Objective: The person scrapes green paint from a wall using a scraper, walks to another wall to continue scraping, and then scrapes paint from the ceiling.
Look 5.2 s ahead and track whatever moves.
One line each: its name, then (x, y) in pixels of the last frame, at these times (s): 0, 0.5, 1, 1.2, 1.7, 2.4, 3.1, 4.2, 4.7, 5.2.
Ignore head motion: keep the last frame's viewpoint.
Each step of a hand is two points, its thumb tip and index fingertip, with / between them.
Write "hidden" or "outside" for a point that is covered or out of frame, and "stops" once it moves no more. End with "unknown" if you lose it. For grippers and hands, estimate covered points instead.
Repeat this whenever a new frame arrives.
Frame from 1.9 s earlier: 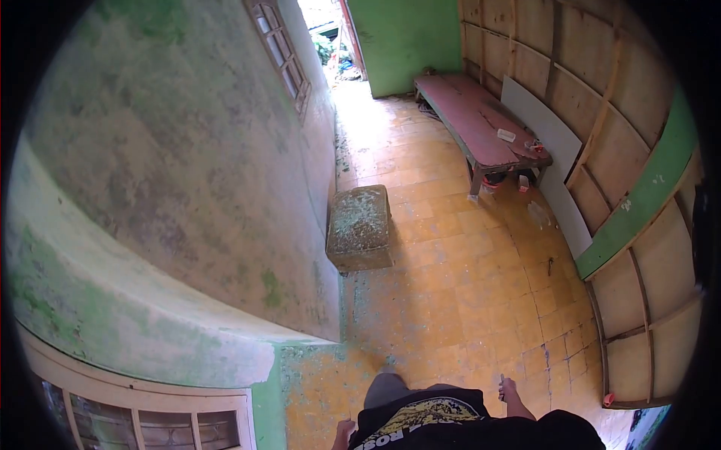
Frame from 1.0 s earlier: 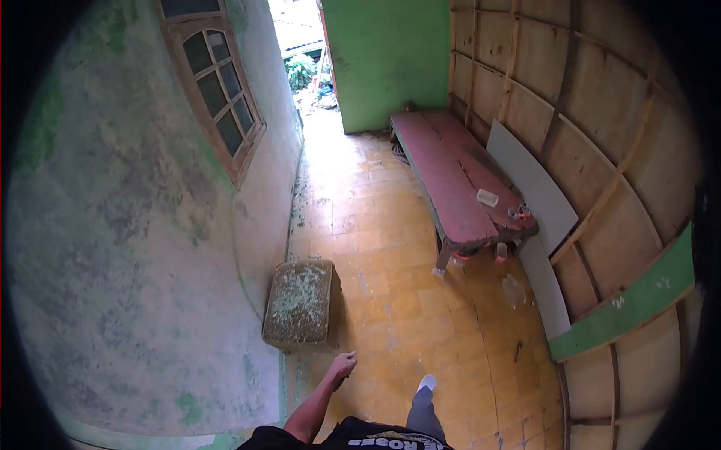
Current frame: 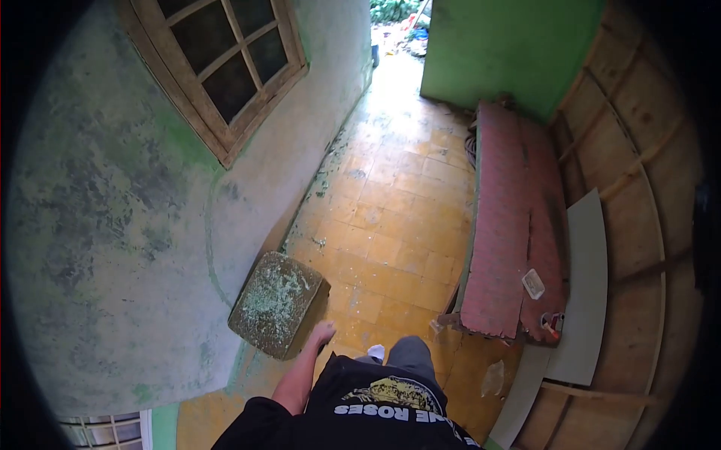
paint scraper with green handle: (323, 343) (334, 298) (358, 220) (370, 163) (380, 147) (390, 107) (377, 40) (366, 85) (345, 92) (346, 95)
small pale gray stick-shaped tool: (477, 367) (492, 284) (480, 172) (481, 159) (485, 135) (460, 92) (373, 40) (338, 81) hidden hidden
left hand: (334, 329)/(334, 324) (339, 287)/(337, 290) (359, 210)/(360, 215) (373, 156)/(372, 160) (377, 138)/(377, 143) (387, 102)/(389, 107) (373, 39)/(379, 42) (341, 80)/(341, 84) (341, 124)/(339, 127) (342, 122)/(340, 126)
right hand: (438, 399)/(441, 400) (487, 270)/(488, 276) (476, 164)/(476, 163) (476, 169)/(477, 173) (481, 130)/(480, 133) (472, 92)/(472, 94) (380, 37)/(377, 41) (366, 84)/(367, 85) (344, 92)/(344, 91) (346, 93)/(344, 95)

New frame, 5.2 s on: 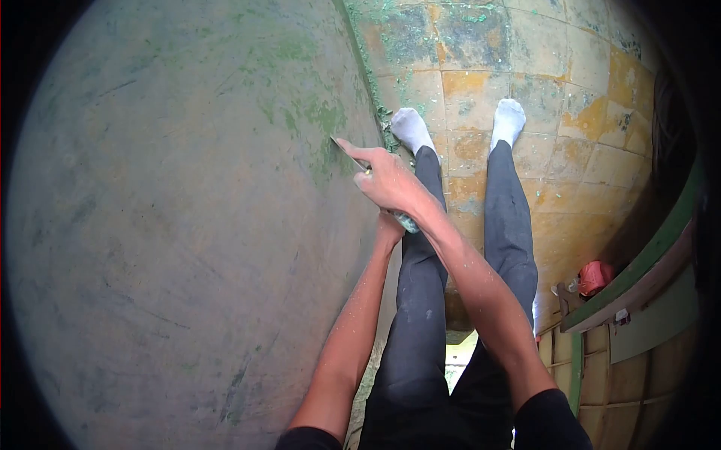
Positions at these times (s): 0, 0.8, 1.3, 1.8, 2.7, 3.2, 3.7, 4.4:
paint scraper with green handle: (365, 169) (367, 183) (362, 205) (366, 163) (370, 162) (370, 158) (362, 164) (376, 160)
left hand: (416, 212)/(406, 196) (415, 208)/(406, 191) (406, 204)/(397, 188) (401, 191)/(392, 176) (408, 202)/(399, 184) (403, 190)/(396, 176) (407, 186)/(401, 169) (409, 196)/(394, 180)
right hand: (371, 184)/(347, 152) (366, 188)/(339, 149) (365, 208)/(335, 167) (366, 178)/(339, 140) (372, 169)/(344, 137) (372, 168)/(344, 135) (364, 170)/(343, 133) (370, 158)/(350, 129)

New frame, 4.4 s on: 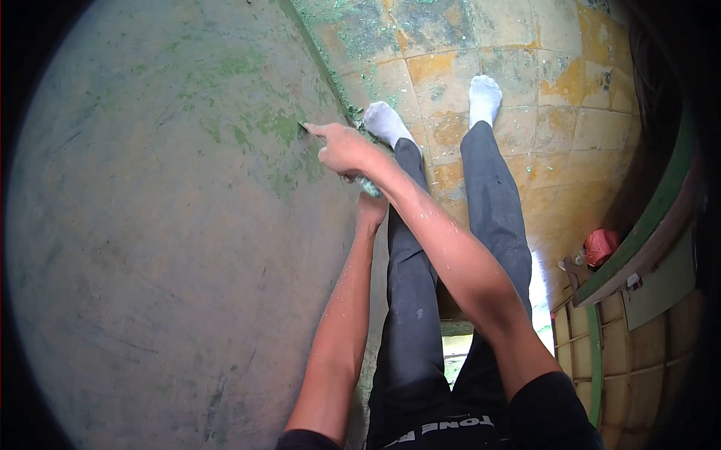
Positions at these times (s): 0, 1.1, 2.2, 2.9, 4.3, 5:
paint scraper with green handle: (341, 161) (350, 165) (344, 161) (350, 202) (343, 216) (336, 184)
small pale gray stick-shaped tool: hidden hidden hidden hidden (319, 214) (314, 190)
left hand: (390, 192)/(374, 178) (392, 188)/(382, 177) (381, 182)/(378, 180) (364, 201)/(363, 191) (322, 198)/(333, 181) (316, 166)/(325, 160)
right hand: (334, 159)/(311, 133) (347, 165)/(319, 140) (343, 159)/(315, 133) (353, 204)/(333, 167) (353, 228)/(338, 183) (342, 193)/(337, 179)

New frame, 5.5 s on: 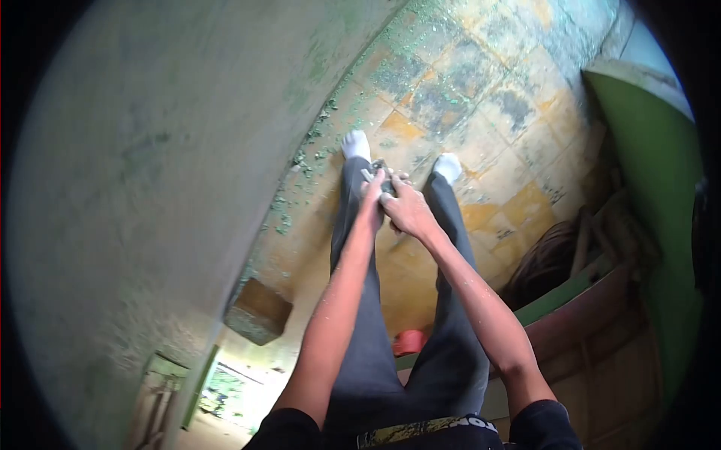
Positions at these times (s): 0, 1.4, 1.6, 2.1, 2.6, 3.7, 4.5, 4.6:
paint scraper with green handle: (385, 183) (305, 138) (306, 140) (304, 144) (299, 145) (301, 146) (313, 125) (312, 127)
small pale gray stick-shaped tool: (367, 175) (291, 141) (293, 143) (289, 146) (283, 147) (287, 146) (299, 130) (299, 135)
left hand: (383, 168)/(390, 172) (301, 131)/(304, 128) (303, 132)/(305, 130) (299, 137)/(301, 135) (293, 137)/(296, 136) (295, 138)/(300, 140) (308, 122)/(312, 119) (309, 125)/(314, 123)
right hand: (386, 199)/(394, 173) (305, 145)/(308, 147) (309, 148)/(311, 149) (306, 151)/(307, 152) (298, 153)/(300, 154) (300, 154)/(303, 156) (313, 130)/(311, 131) (314, 133)/(313, 134)

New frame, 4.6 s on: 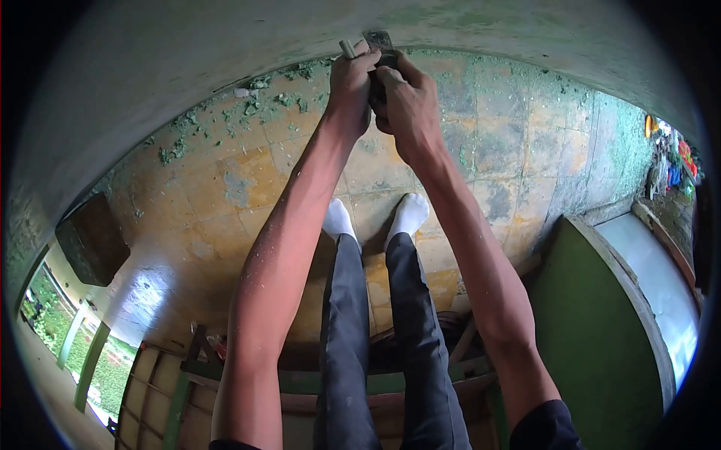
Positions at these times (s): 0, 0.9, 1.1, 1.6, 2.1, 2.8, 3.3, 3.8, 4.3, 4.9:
paint scraper with green handle: (383, 60) (383, 64) (385, 57) (422, 57) (434, 49) (412, 61) (400, 58) (359, 153) (381, 238) (284, 83)
small pale gray stick-shaped tool: (347, 49) (356, 55) (356, 42) (380, 45) (391, 29) (372, 47) (360, 41) (343, 142) (265, 280) (265, 81)
left hand: (378, 52)/(387, 57) (380, 59)/(391, 58) (379, 50)/(384, 54) (411, 46)/(424, 46) (422, 35)/(429, 47) (403, 50)/(416, 46) (396, 45)/(400, 59) (359, 144)/(362, 157) (265, 279)/(263, 285) (280, 75)/(295, 79)
right hand: (385, 68)/(376, 67) (382, 74)/(377, 72) (386, 66)/(376, 65) (425, 70)/(414, 58) (439, 61)/(421, 57) (413, 71)/(404, 67) (404, 74)/(395, 74) (369, 175)/(371, 159) (378, 242)/(382, 242) (285, 90)/(278, 88)

